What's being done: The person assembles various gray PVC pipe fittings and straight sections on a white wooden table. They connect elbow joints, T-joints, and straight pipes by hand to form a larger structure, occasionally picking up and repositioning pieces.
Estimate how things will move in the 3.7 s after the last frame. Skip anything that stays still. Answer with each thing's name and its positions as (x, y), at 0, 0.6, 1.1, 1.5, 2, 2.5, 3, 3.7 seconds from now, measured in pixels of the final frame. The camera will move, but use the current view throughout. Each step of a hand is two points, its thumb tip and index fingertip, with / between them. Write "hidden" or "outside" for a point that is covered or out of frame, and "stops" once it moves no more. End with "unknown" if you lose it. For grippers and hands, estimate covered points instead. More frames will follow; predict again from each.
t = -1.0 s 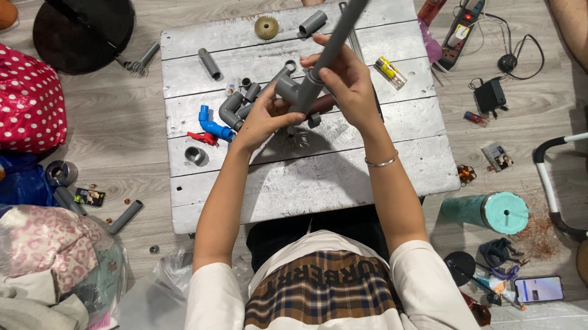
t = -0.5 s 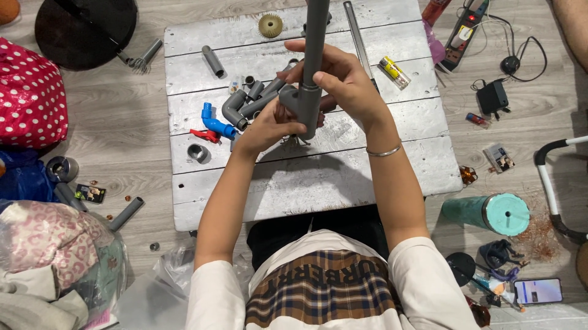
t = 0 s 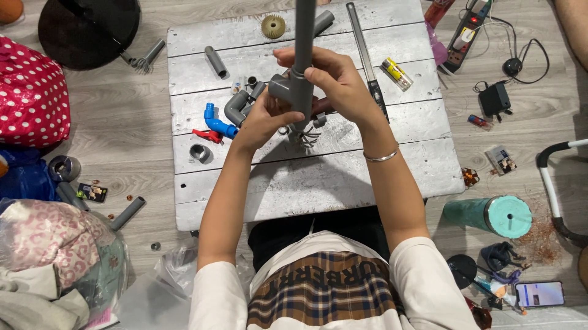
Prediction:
long gray PVC pipe: (303, 50) (284, 56) (179, 48) (251, 54) (261, 53) (263, 53) (274, 54) (232, 67)
gray PVC T-joint: (297, 91) (283, 72) (209, 60) (170, 53) (185, 53) (188, 54) (198, 55) (256, 66)
left hand: (302, 115)/(296, 90) (297, 106)/(291, 79) (229, 69)/(212, 47) (182, 67)/(174, 56) (198, 66)/(189, 56) (200, 67)/(194, 59) (209, 67)/(201, 65) (265, 73)/(261, 78)
right hand: (304, 70)/(282, 59) (287, 52)/(266, 16) (311, 104)/(298, 98) (402, 40)/(382, 51) (409, 37)/(392, 37) (412, 39)/(398, 35) (417, 39)/(403, 37) (378, 48)/(361, 44)

